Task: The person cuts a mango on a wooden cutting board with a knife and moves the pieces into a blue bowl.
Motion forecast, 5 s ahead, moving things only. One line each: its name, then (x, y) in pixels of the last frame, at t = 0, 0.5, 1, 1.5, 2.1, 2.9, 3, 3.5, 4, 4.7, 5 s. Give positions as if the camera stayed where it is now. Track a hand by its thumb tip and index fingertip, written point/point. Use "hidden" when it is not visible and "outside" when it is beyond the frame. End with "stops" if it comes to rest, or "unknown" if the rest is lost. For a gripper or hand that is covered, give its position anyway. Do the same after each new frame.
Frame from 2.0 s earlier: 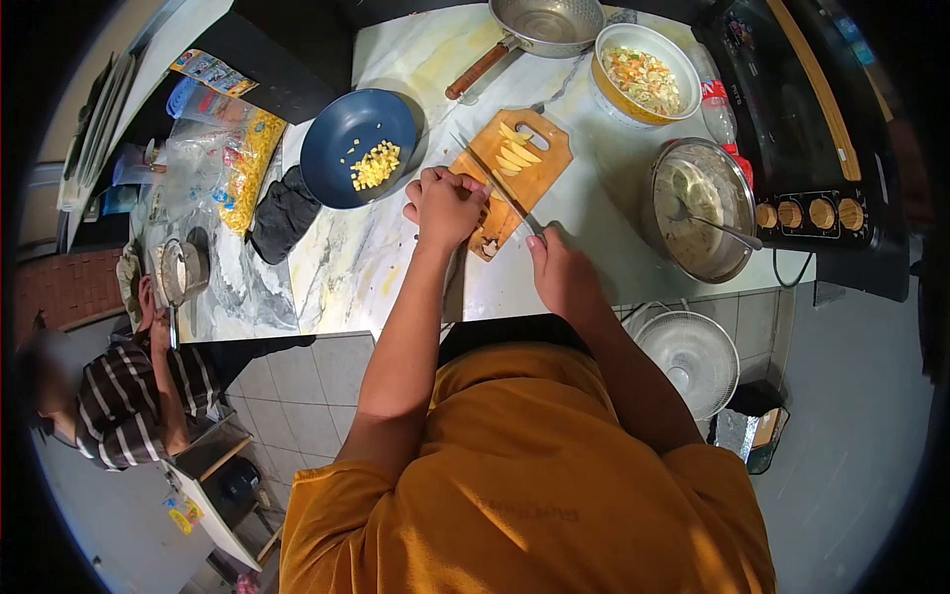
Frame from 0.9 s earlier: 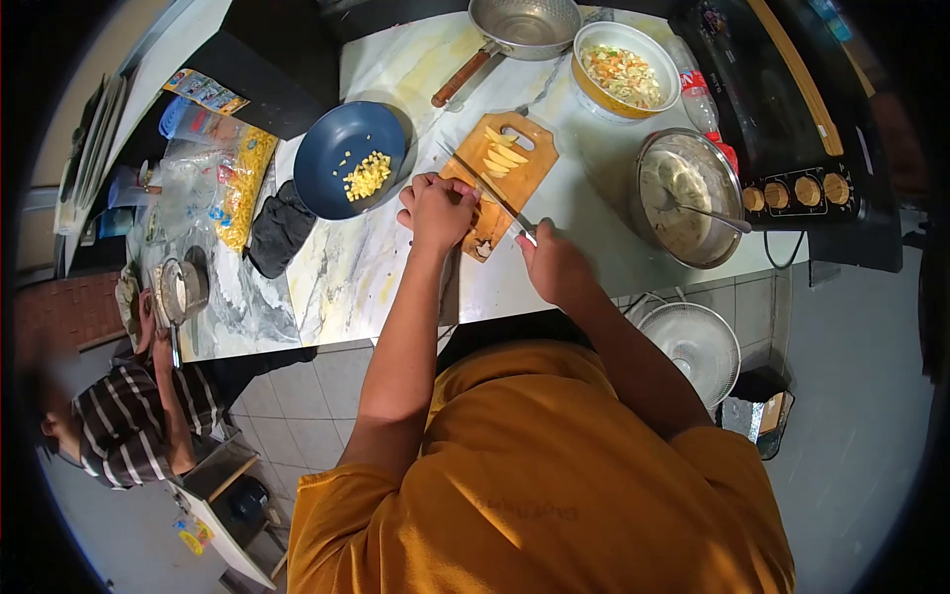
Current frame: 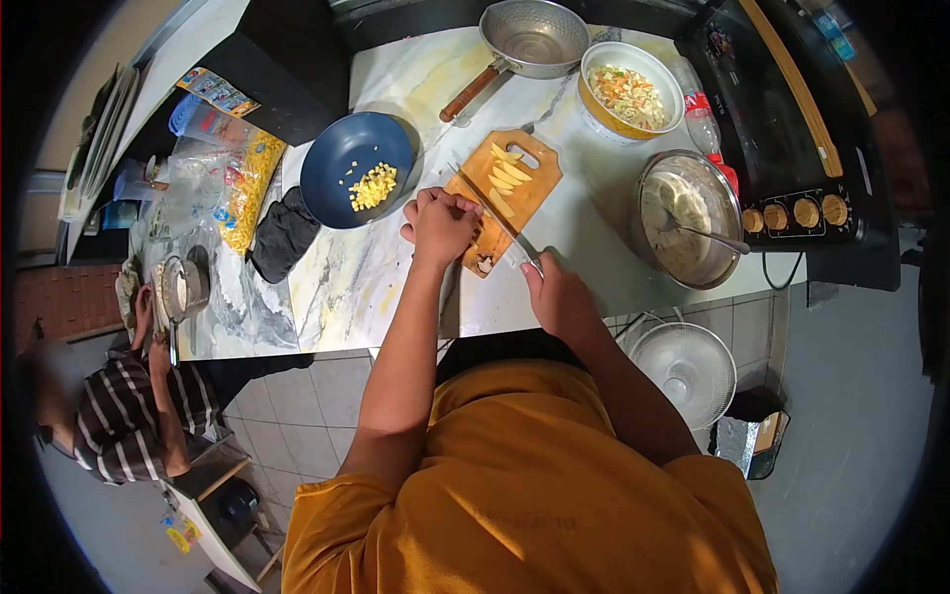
long kitchen knife: (508, 227) (504, 225) (513, 235) (538, 224) (524, 235) (537, 231) (541, 226) (532, 231) stops
bunch of yellow mango pieces: (475, 221) (475, 221) (476, 220) (492, 208) (471, 218) (487, 207) (492, 208) (488, 211) (482, 213) (477, 222) (475, 222)
left hand: (478, 215)/(470, 213) (477, 215)/(472, 214) (478, 215)/(472, 214) (485, 218)/(474, 216) (453, 215)/(443, 206) (492, 213)/(487, 205) (497, 217)/(491, 207) (492, 218)/(484, 210) stops
right hand: (523, 267)/(541, 268) (521, 269)/(542, 269) (533, 281)/(553, 283) (558, 268)/(568, 278) (548, 273)/(559, 281) (558, 271)/(569, 284) (562, 271)/(571, 284) (556, 274)/(565, 283) (552, 274)/(564, 282) (554, 280)/(568, 292) (551, 280)/(564, 291)

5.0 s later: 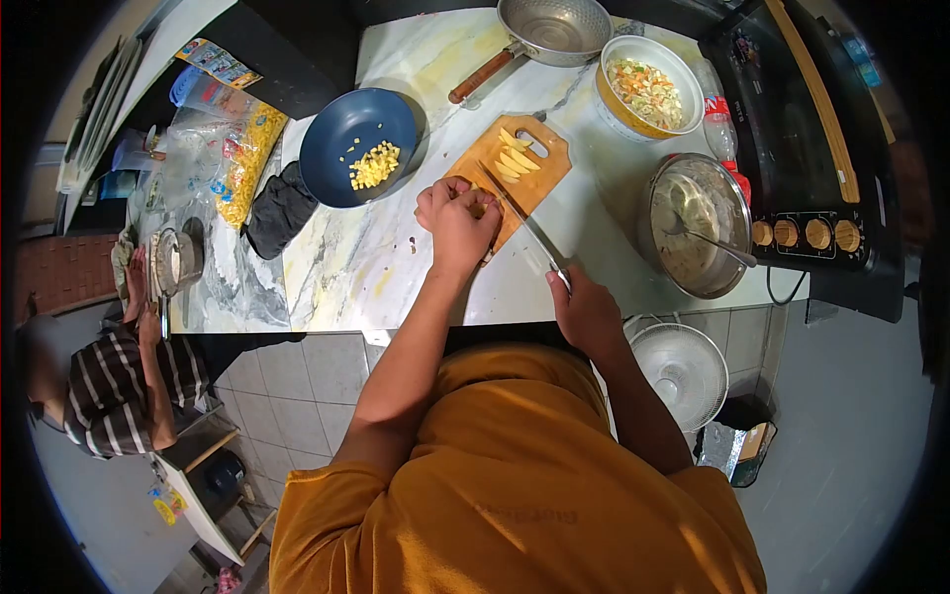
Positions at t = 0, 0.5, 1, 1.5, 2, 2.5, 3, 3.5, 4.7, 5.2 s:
left hand: (492, 208)/(488, 201) (491, 209)/(487, 202) (479, 209)/(491, 199) (471, 197)/(472, 181) (496, 205)/(488, 197) (448, 206)/(440, 199) (450, 220)/(439, 206) (490, 220)/(470, 181) (495, 211)/(478, 203) (490, 212)/(481, 203)
right hand: (551, 275)/(564, 287) (560, 285)/(573, 295) (550, 280)/(566, 285) (557, 275)/(571, 284) (559, 271)/(570, 282) (542, 265)/(554, 275) (541, 258)/(557, 272) (554, 262)/(564, 273) (561, 267)/(568, 275) (556, 270)/(563, 275)

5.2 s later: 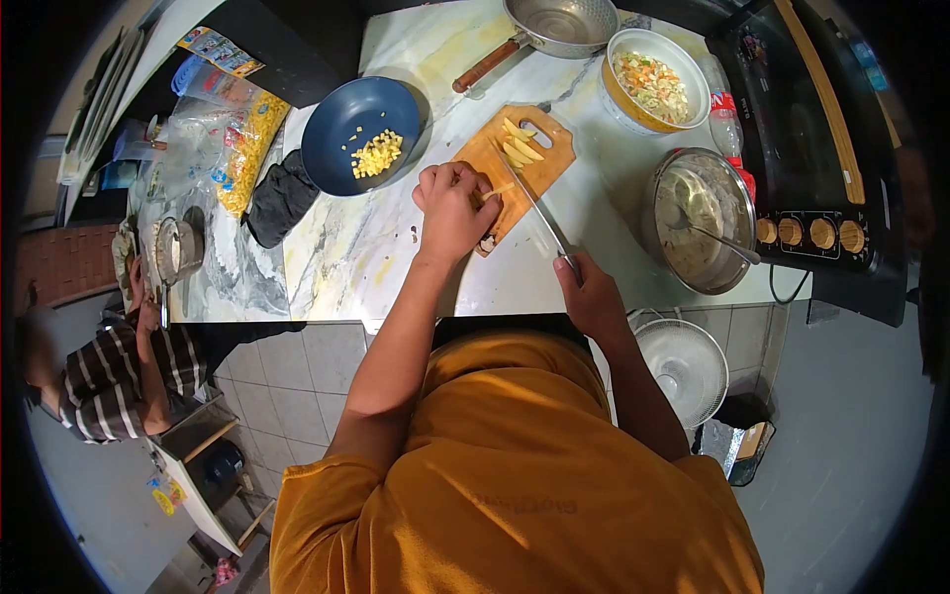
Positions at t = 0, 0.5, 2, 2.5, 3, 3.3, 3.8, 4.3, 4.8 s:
right hand: (559, 262)/(565, 267) (561, 258)/(567, 270) (573, 244)/(582, 255) (580, 256)/(586, 267) (574, 254)/(580, 265) (570, 254)/(578, 265) (580, 259)/(586, 271) stops

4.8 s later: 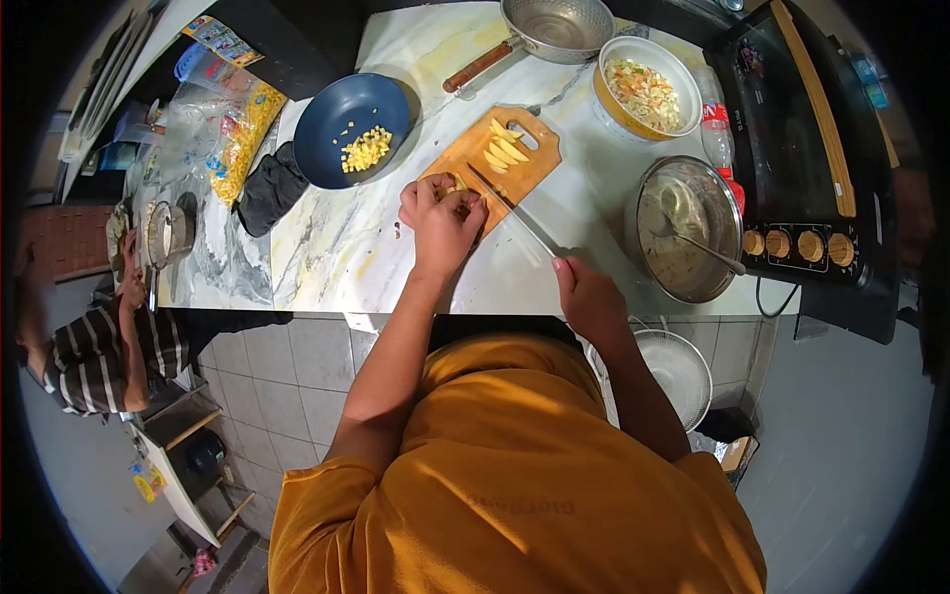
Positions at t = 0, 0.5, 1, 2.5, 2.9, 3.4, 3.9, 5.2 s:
long kitchen knife: (533, 229) (534, 230) (531, 230) (539, 235) (553, 230) (540, 235) (543, 228) (540, 220)
bunch of yellow mango pieces: (463, 195) (470, 197) (465, 194) (470, 195) (472, 198) (475, 199) (482, 196) (482, 195)
right hand: (558, 263)/(566, 277) (560, 263)/(565, 274) (557, 262)/(562, 273) (568, 271)/(570, 281) (578, 270)/(577, 275) (568, 270)/(567, 276) (569, 262)/(568, 270) (570, 253)/(575, 265)

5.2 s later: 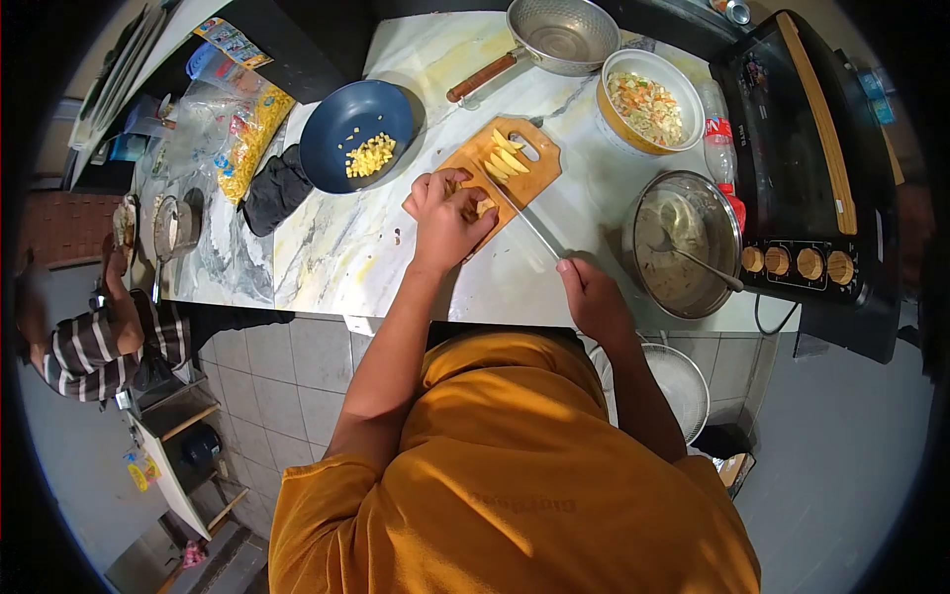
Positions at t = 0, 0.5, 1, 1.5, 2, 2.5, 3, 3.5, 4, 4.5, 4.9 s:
long kitchen knife: (537, 232) (539, 230) (536, 228) (512, 222) (537, 232) (541, 235) (539, 236) (520, 229) (532, 233) (538, 232) (533, 226)
bunch of yellow mango pieces: (481, 205) (478, 203) (454, 202) (445, 207) (468, 207) (465, 201) (467, 203) (449, 207) (461, 208) (464, 210) (448, 205)
left hand: (491, 215)/(480, 200) (490, 211)/(483, 199) (454, 206)/(446, 193) (425, 216)/(419, 204) (476, 222)/(470, 201) (480, 216)/(477, 205) (481, 213)/(480, 206) (425, 211)/(422, 200) (474, 221)/(473, 206) (477, 218)/(475, 207) (461, 211)/(457, 200)
right hand: (566, 265)/(571, 277) (566, 263)/(571, 277) (563, 263)/(568, 279) (542, 259)/(539, 266) (561, 265)/(558, 272) (562, 269)/(559, 274) (560, 274)/(558, 282) (544, 266)/(543, 272) (553, 268)/(551, 276) (563, 270)/(555, 278) (557, 264)/(552, 272)

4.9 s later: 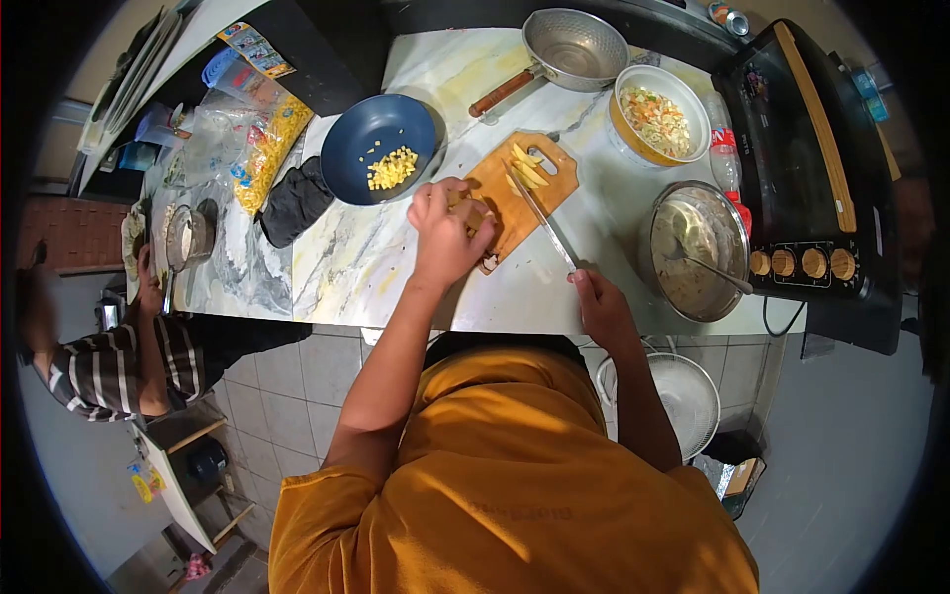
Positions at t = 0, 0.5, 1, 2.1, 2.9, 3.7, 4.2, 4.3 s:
bunch of yellow mango pieces: (473, 217) (472, 216) (476, 213) (496, 218) stops
left hand: (486, 223)/(482, 212) (474, 224)/(463, 203) (492, 223)/(475, 201) (510, 229)/(504, 217) (510, 224)/(502, 218) stops

